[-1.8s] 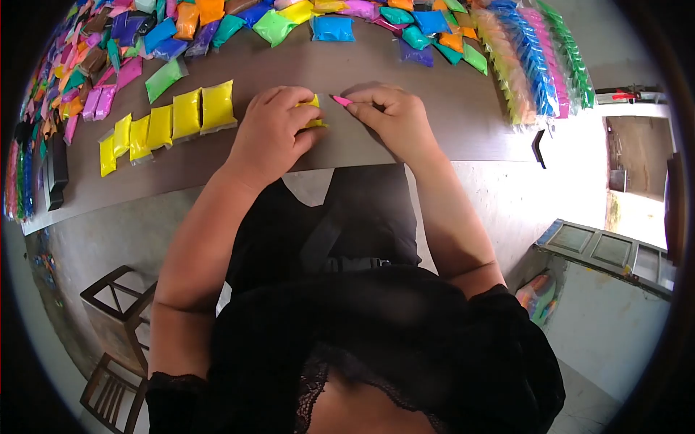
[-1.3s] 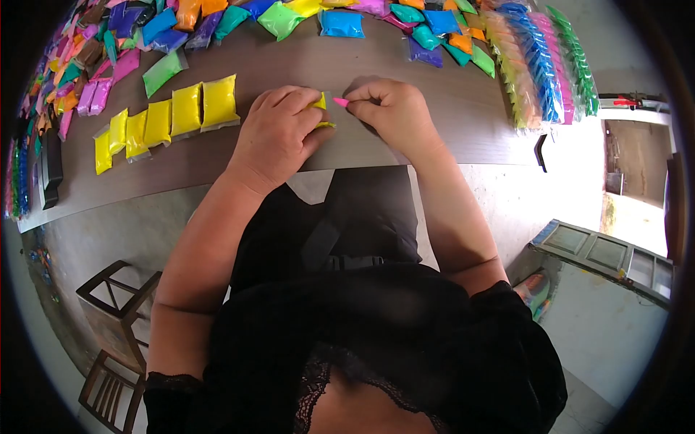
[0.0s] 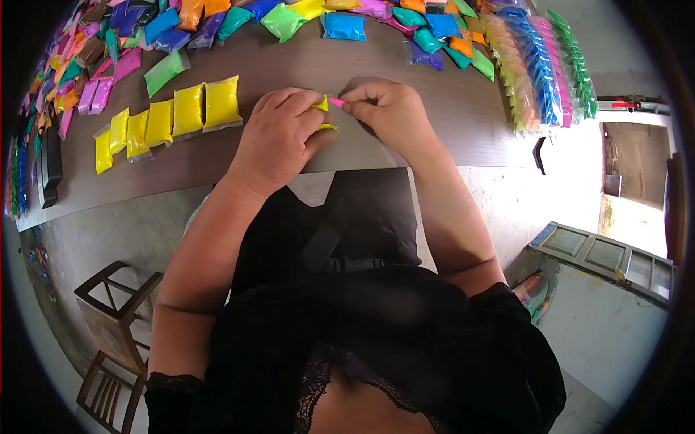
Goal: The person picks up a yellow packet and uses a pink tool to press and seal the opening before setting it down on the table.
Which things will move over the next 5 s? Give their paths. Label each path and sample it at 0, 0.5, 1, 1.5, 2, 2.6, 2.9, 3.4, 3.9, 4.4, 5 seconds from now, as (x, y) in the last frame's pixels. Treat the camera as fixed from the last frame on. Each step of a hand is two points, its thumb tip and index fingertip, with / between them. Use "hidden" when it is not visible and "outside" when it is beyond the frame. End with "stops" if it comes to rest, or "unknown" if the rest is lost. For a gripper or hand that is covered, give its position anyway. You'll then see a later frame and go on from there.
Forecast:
yellow clay packet: (320, 110) (321, 110) (320, 110) (320, 110) (321, 110) (320, 111) (321, 120) (317, 124) stops
small pink cutter tool: (338, 103) (335, 107) (343, 94) (340, 102) (337, 101) (334, 101) (336, 108) (336, 115) (333, 127) (336, 131) hidden
right hand: (350, 107)/(347, 102) (353, 104)/(352, 101) (359, 97)/(358, 92) (348, 104)/(352, 102) (344, 106)/(351, 104) (343, 104)/(349, 102) (349, 103)/(347, 103) (352, 112)/(345, 111) (346, 121)/(341, 119) (350, 125)/(348, 126) (353, 121)/(347, 122)

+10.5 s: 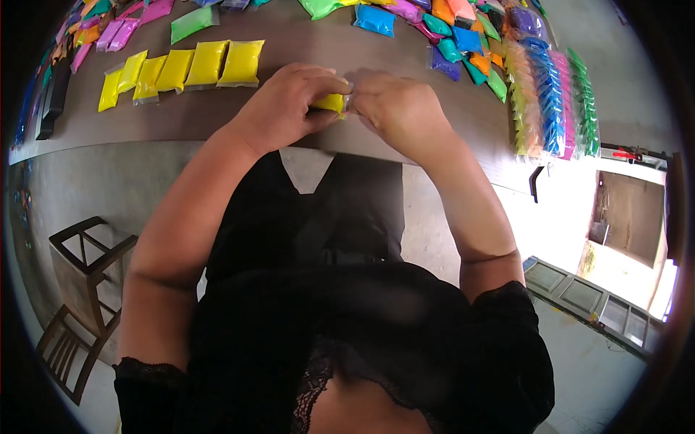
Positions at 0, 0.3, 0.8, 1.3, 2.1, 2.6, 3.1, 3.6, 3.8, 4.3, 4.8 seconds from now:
yellow clay packet: (330, 103) (330, 103) (331, 101) (331, 100) (331, 102) (331, 101) (330, 101) (347, 87) (367, 107) (361, 117) (365, 120)
small pink cutter tool: hidden hidden hidden hidden hidden hidden (347, 131) (437, 106) (428, 117) (409, 126) (399, 132)
left hand: (332, 117)/(346, 89) (333, 118)/(346, 89) (332, 115)/(348, 85) (331, 114)/(350, 86) (330, 116)/(348, 87) (331, 117)/(349, 85) (330, 116)/(347, 86) (341, 93)/(354, 69) (347, 98)/(367, 73) (345, 94)/(371, 84) (351, 95)/(374, 89)
right hand: (364, 110)/(355, 108) (362, 110)/(356, 109) (370, 112)/(359, 112) (368, 110)/(357, 111) (365, 112)/(359, 110) (365, 114)/(360, 113) (366, 119)/(356, 117) (395, 114)/(400, 99) (390, 116)/(402, 92) (388, 118)/(393, 96) (390, 126)/(394, 102)

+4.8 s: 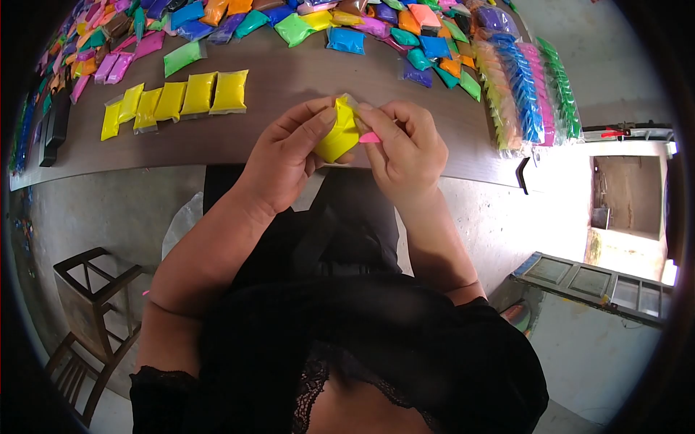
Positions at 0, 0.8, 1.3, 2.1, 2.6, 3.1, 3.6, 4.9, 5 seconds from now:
yellow clay packet: (339, 131) (344, 144) (342, 151) (335, 162) (327, 144) (320, 126) (330, 117) (320, 131) (319, 131)
small pink cutter tool: (370, 138) (402, 122) (400, 124) (376, 138) (371, 131) (379, 131) (374, 129) (350, 141) (355, 138)
left hand: (323, 110)/(344, 103) (330, 121)/(349, 112) (334, 129)/(349, 118) (338, 142)/(346, 131) (341, 155)/(342, 138) (331, 138)/(331, 120) (319, 136)/(338, 122) (317, 144)/(331, 120) (318, 143)/(329, 120)
right hand: (363, 135)/(361, 112) (375, 130)/(366, 126) (371, 134)/(362, 126) (356, 145)/(353, 143) (350, 141)/(347, 143) (354, 134)/(357, 126) (346, 142)/(346, 127) (342, 145)/(336, 131) (345, 141)/(340, 128)

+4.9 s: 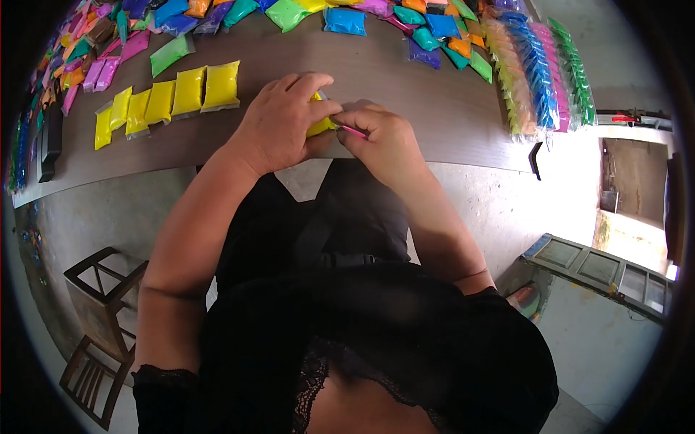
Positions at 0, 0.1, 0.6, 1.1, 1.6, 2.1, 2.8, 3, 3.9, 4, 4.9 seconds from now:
small pink cutter tool: (354, 131) (360, 128) (355, 110) (342, 106) (340, 109) (338, 112) (335, 106) (334, 105) (334, 100) (334, 100) (330, 104)
left hand: (318, 135)/(332, 109) (320, 135)/(330, 109) (325, 131)/(331, 98) (321, 131)/(333, 90) (321, 130)/(334, 94) (315, 139)/(318, 122) stops
right hand: (346, 136)/(337, 121) (348, 131)/(342, 117) (362, 113)/(363, 107) (354, 109)/(351, 104) (352, 112)/(348, 106) (353, 115)/(348, 108) (344, 109)/(345, 106) stops

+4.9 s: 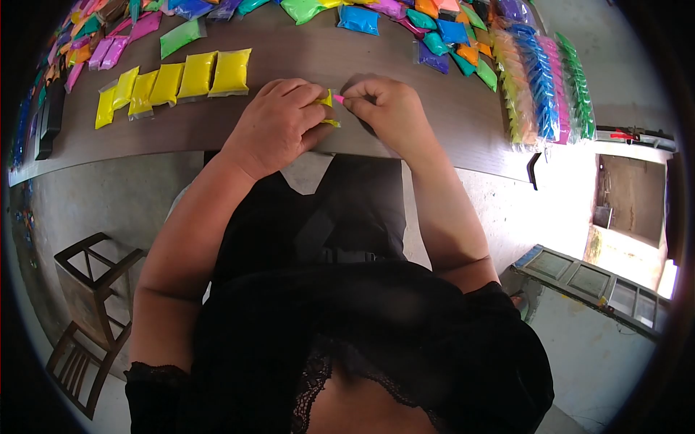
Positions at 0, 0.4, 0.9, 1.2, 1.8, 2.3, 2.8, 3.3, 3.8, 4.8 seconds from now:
yellow clay packet: (326, 104) (326, 105) (323, 113) (324, 113) (323, 114) stops
small pink cutter tool: (339, 99) (341, 96) (339, 104) (340, 113) (341, 118) (339, 120) (338, 121) (336, 122) (344, 123) (361, 123)
left hand: (321, 130)/(326, 115) (322, 128)/(328, 113) (323, 126)/(336, 96) (321, 127)/(332, 97) (320, 126)/(328, 106) (317, 127)/(328, 108) stops
right hand: (351, 103)/(349, 99) (358, 96)/(352, 95) (360, 104)/(351, 104) (359, 113)/(351, 113) (354, 114)/(346, 115) (352, 116)/(342, 116) (352, 116)/(344, 119) (353, 118)/(342, 120) (349, 117)/(341, 120) (387, 124)/(376, 122)

